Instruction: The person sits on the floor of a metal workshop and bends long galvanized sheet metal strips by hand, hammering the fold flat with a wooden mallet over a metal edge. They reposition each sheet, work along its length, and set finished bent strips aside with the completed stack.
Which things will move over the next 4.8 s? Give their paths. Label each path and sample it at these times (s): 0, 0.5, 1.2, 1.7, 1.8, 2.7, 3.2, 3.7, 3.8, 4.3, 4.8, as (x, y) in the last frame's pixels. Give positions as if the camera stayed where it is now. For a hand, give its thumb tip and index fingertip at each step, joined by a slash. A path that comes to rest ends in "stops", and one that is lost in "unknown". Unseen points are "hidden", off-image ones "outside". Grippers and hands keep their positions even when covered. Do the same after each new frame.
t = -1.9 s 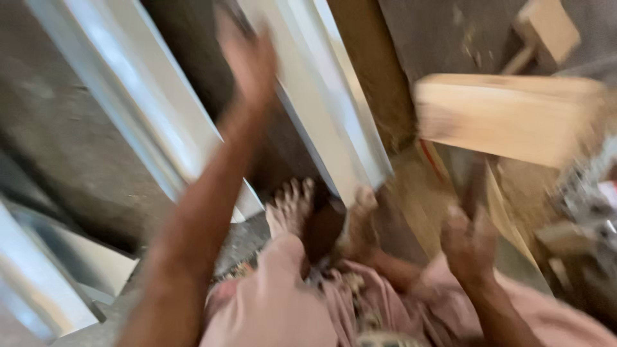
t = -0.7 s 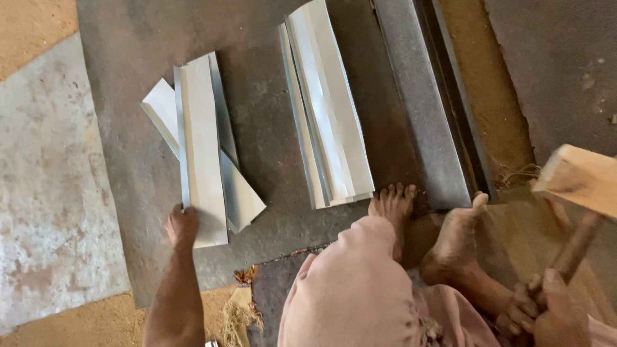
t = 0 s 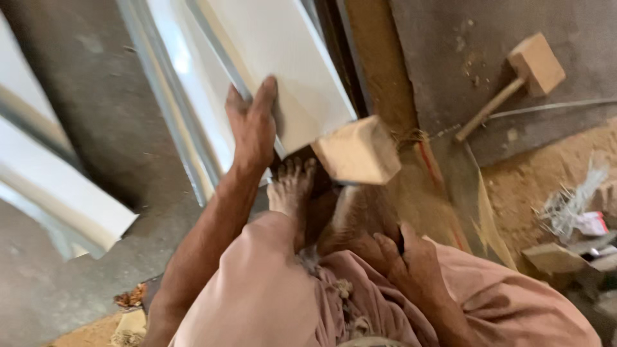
large wooden mallet: (359, 156) (449, 164) (473, 103) (453, 98) (496, 141) (378, 123) (421, 149) (436, 140) (446, 105) outside outside
galvanized sheet metal strip: (270, 53) (330, 83) (331, 91) (329, 85) (331, 84) (321, 61) (333, 96) (308, 41) (304, 27) (303, 17) (301, 17)
left hand: (266, 83)/(260, 75) (309, 71)/(304, 63) (312, 69)/(316, 77) (312, 71)/(308, 63) (312, 71)/(306, 62) (313, 74)/(308, 66) (332, 129)/(323, 121) (302, 61)/(292, 48) outside outside outside
right hand: (387, 240)/(398, 239) (431, 246)/(434, 253) (450, 206)/(448, 210) (418, 188)/(421, 187) (413, 182)/(416, 182) (420, 193)/(422, 187) (457, 195)/(479, 202) (463, 198)/(474, 198) (471, 174)/(484, 175) (446, 12)/(443, 37) outside

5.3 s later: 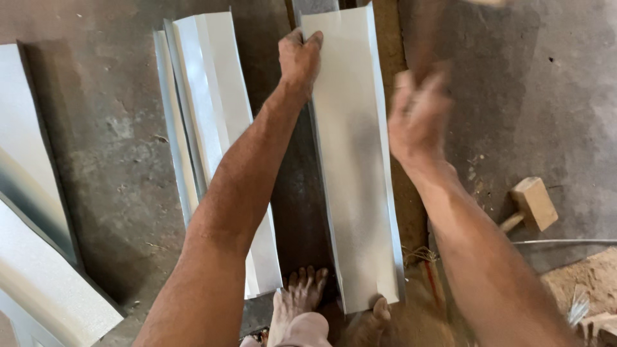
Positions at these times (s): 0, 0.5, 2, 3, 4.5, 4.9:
large wooden mallet: (429, 34) (422, 53) (390, 94) (400, 174) (449, 292) (455, 278)
galvanized sheet metal strip: (353, 159) (348, 161) (342, 165) (336, 177) (353, 206) (355, 213)
left hand: (320, 30)/(322, 39) (319, 31)/(322, 31) (340, 46)/(328, 27) (346, 110)/(347, 75) (350, 207)/(339, 194) (348, 192)/(337, 181)
right hand: (410, 65)/(413, 80) (410, 103)/(420, 110) (408, 177)/(416, 185) (416, 255)/(429, 254) outside outside

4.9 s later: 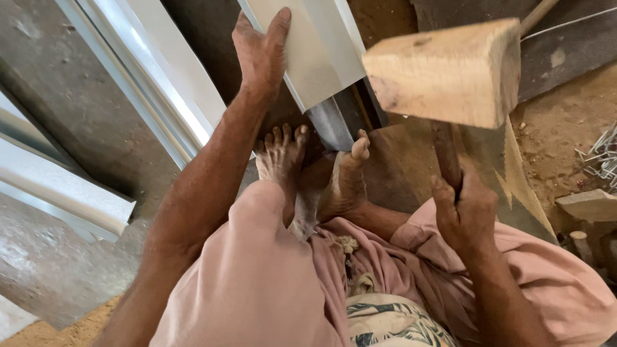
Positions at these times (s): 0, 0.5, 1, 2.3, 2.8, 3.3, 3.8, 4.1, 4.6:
large wooden mallet: (443, 79) (404, 86) (365, 52) (463, 41) outside hidden outside outside outside
galvanized sheet metal strip: (310, 43) (306, 34) (304, 25) (309, 13) outside outside outside outside outside
left hand: (286, 15)/(275, 8) (289, 13)/(276, 3) (290, 12)/(277, 4) (304, 41)/(286, 28) outside outside outside outside outside
right hand: (438, 178)/(448, 172) (420, 172)/(432, 166) (409, 151)/(424, 141) (442, 168)/(450, 162) (430, 71)/(430, 83) outside outside outside outside

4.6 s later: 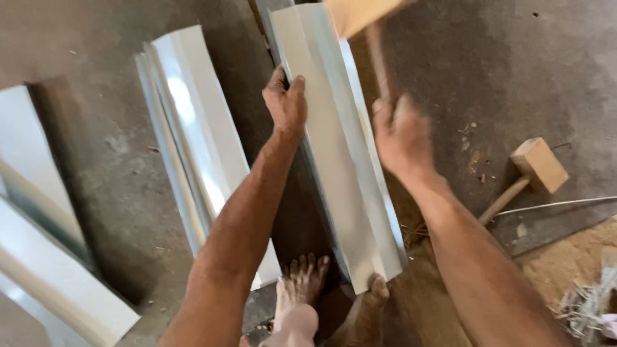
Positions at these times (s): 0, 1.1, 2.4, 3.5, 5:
large wooden mallet: (368, 17) (517, 135) (470, 249) (451, 257) (457, 265)
galvanized sheet metal strip: (335, 149) (340, 155) (347, 199) (234, 218) (234, 218)
galvanized sheet metal strip: (56, 280) (56, 280) (56, 280) (37, 235) (349, 190)
left hand: (298, 77)/(300, 64) (297, 79)/(299, 65) (312, 137)/(291, 112) (78, 305)/(66, 300) (330, 180)/(323, 169)
right hand: (384, 103)/(394, 104) (395, 210)/(403, 215) (447, 328)/(451, 327) outside outside

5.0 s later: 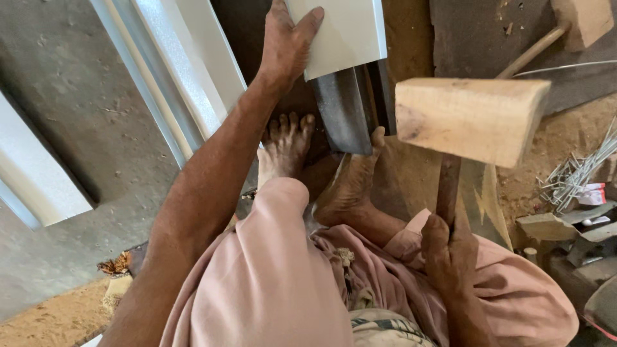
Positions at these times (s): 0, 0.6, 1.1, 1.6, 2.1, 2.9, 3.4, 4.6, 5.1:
large wooden mallet: (467, 123) (494, 60) (528, 101) (448, 37) (435, 108) outside outside outside outside
galvanized sheet metal strip: (342, 34) (343, 37) (341, 19) outside (343, 42) outside outside outside outside
left hand: (318, 12)/outside (321, 14)/(323, 18) (322, 13)/outside (325, 14)/outside (341, 95)/(328, 79) outside outside outside outside
right hand: (436, 217)/(433, 223) (451, 182)/(450, 185) (420, 143)/(425, 141) (437, 147)/(455, 139) (466, 170)/(482, 181) outside/(520, 8) outside outside outside

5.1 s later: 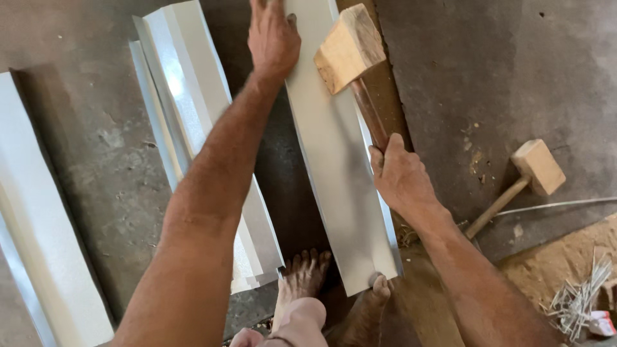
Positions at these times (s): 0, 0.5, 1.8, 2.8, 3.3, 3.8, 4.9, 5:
large wooden mallet: (350, 54) (508, 85) (464, 203) (429, 235) (435, 245) (442, 285) (433, 236) (433, 233)
galvanized sheet metal strip: (339, 145) hidden (328, 178) (326, 176) (336, 185) (335, 193) (349, 186) (350, 181)
right hand: (374, 152)/(393, 156) (393, 133)/(400, 143) (422, 263)/(429, 264) (424, 321)/(433, 316) (434, 332)/(440, 332) (428, 319)/(438, 318) (466, 296)/(482, 304) (467, 295)/(482, 304)

